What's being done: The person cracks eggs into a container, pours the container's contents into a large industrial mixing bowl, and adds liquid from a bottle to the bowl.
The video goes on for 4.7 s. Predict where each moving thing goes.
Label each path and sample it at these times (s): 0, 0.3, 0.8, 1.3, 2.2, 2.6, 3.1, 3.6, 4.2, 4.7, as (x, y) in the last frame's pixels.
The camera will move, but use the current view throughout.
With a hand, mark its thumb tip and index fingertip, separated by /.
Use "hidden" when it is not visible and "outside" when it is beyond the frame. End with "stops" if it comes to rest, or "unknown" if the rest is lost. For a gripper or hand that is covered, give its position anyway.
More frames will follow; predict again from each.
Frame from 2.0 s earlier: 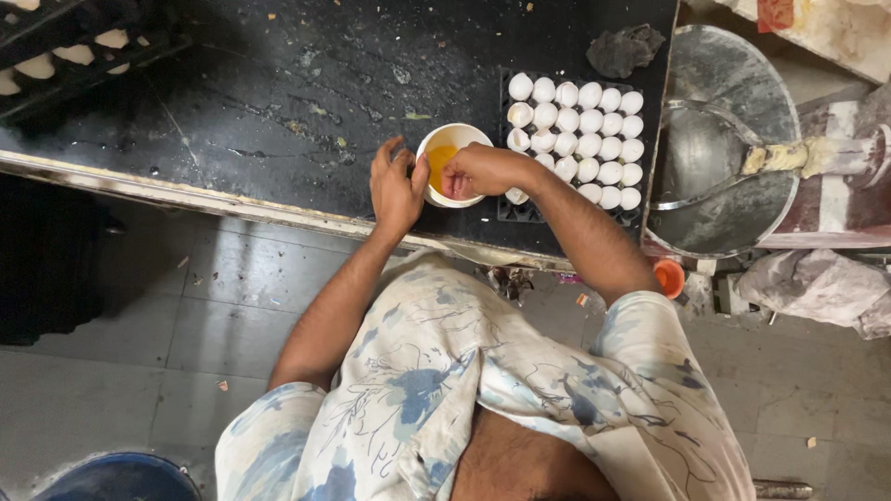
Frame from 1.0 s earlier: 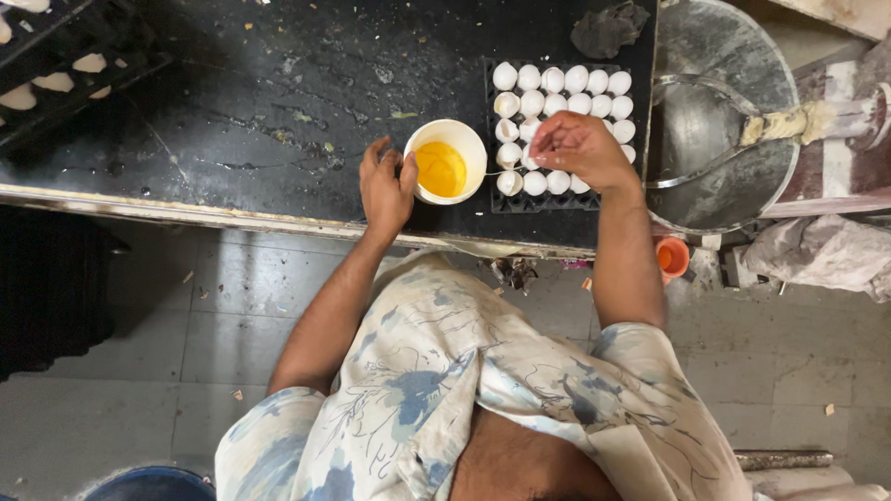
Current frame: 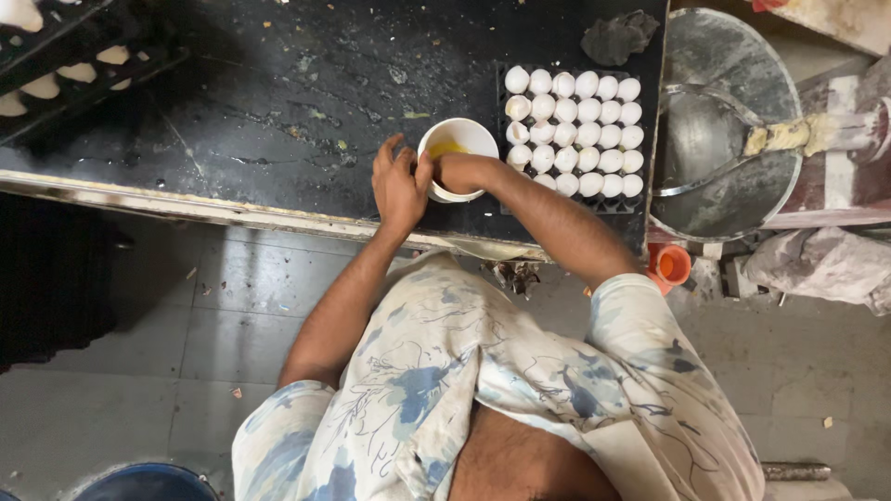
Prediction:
white egg: (586, 84) (586, 84) (586, 84) (586, 84) (586, 84) (587, 83) (595, 76) (509, 177) (470, 148) (472, 142)
right hand: (436, 183)/(430, 184) (450, 185)/(443, 187) (447, 173)/(452, 170) (485, 188)/(474, 174) (534, 144)/(531, 132) (566, 91)/(574, 70) (587, 84)/(602, 59) (486, 179)/(498, 158) (451, 158)/(466, 133) (459, 153)/(465, 122)

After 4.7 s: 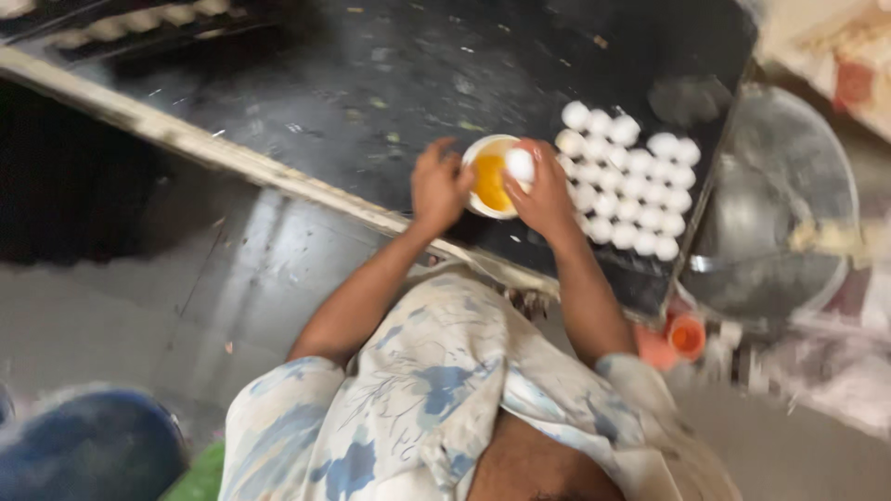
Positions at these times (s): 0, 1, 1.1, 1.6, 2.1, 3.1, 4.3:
white egg: (519, 164) (647, 142) stops
white egg: (639, 163) (660, 169) (654, 184) (531, 209) (533, 190) (642, 163) (640, 165)
white egg: (633, 186) (633, 186) (633, 186) (633, 186) (633, 186) (633, 186) (545, 198)
right hand: (504, 172)/(517, 144) (649, 173)/(674, 172) (643, 186)/(669, 181) (514, 209)/(533, 186) (510, 190)/(533, 168) (635, 168)/(662, 152) (514, 200)/(536, 173)

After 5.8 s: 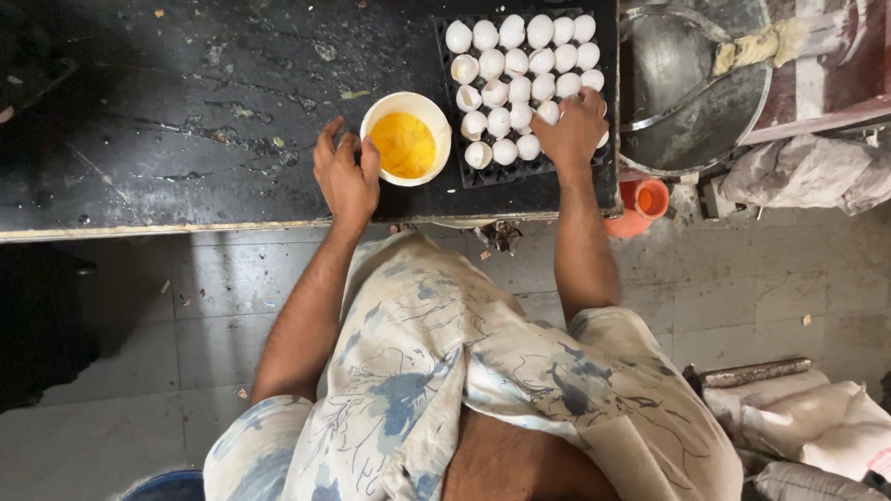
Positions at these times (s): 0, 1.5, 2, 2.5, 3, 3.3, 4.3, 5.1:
white egg: (548, 113) (425, 121) (546, 118) stops
white egg: (549, 144) (549, 144) (553, 145) (552, 123) (441, 142) (413, 124) (554, 145) (554, 145)
white egg: (566, 145) (566, 145) (566, 145) (566, 145) (566, 145) (566, 145) (578, 140) (436, 163)
right hand: (532, 118)/(560, 113) (406, 135)/(417, 99) (544, 141)/(562, 102) (529, 131)/(555, 99) (422, 157)/(432, 120) (399, 137)/(409, 103) (575, 156)/(574, 126) (423, 168)/(433, 137)

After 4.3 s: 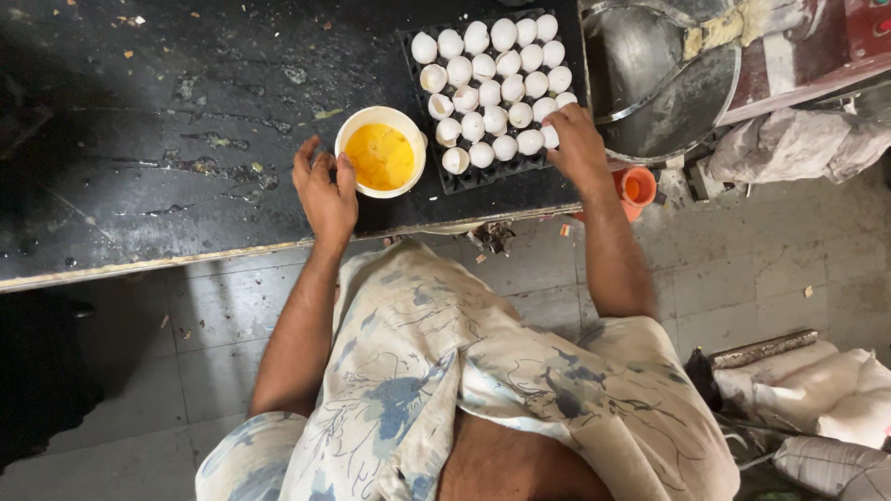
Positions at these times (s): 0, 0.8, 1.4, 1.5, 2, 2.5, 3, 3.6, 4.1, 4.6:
white egg: (550, 135) (407, 171) (379, 133) (383, 137) (555, 132) (545, 138) stops
white egg: (543, 109) (543, 109) (543, 109) (543, 109) (543, 109) (548, 105) (432, 172) (410, 162) (385, 140) (456, 109)
right hand: (550, 151)/(546, 122) (397, 177)/(403, 147) (372, 146)/(383, 108) (370, 150)/(379, 109) (542, 129)/(564, 103) (544, 110)/(560, 95) (415, 180)/(421, 154) (394, 177)/(397, 141) (369, 148)/(377, 119) (442, 114)/(459, 73)

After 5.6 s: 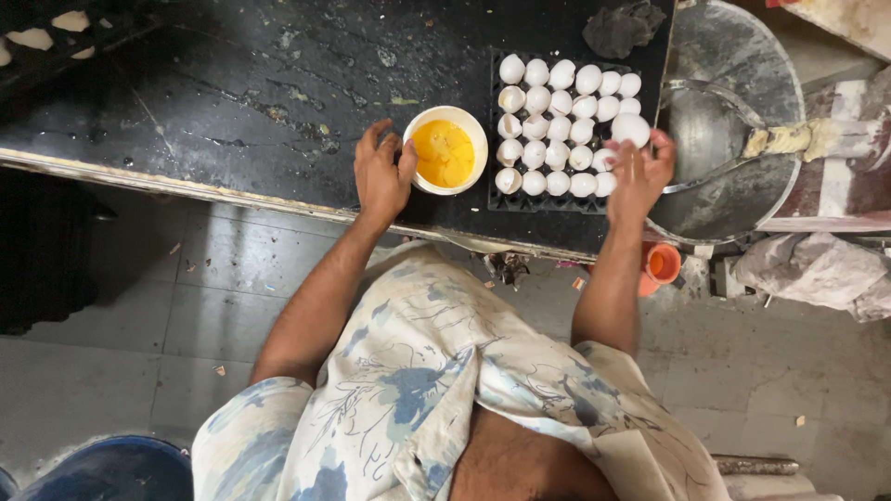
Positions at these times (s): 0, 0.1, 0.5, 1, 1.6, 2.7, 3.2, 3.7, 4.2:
white egg: (629, 131) (600, 142) (488, 171) (484, 160) (459, 136) (605, 132) stops
white egg: (607, 107) (607, 107) (607, 107) (607, 107) (607, 107) (619, 110) (514, 181) (478, 170) (467, 137)
right hand: (621, 141)/(644, 125) (584, 161)/(616, 132) (468, 175)/(479, 150) (461, 168)/(477, 137) (446, 146)/(454, 114) (610, 108)/(631, 108) (494, 180)/(504, 162) (463, 175)/(470, 144) (449, 143)/(464, 116)

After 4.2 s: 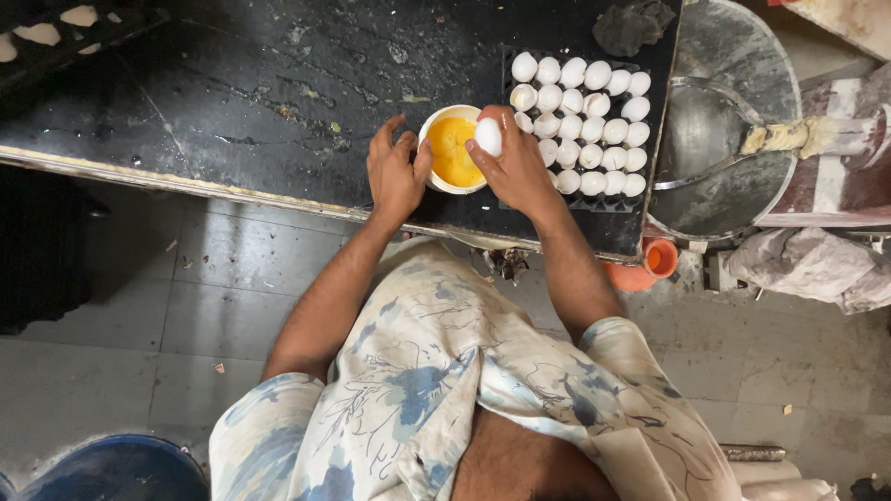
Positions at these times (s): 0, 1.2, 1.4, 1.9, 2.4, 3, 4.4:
white egg: (489, 136) (619, 107) stops
white egg: (618, 82) (620, 81) (625, 84) (632, 80) (500, 177) (497, 130) (623, 82)
right hand: (469, 142)/(485, 115) (617, 90)/(620, 67) (622, 99)/(631, 73) (620, 85)/(640, 75) (480, 182)/(493, 155) (481, 136)/(491, 113) (643, 82)/(657, 66)

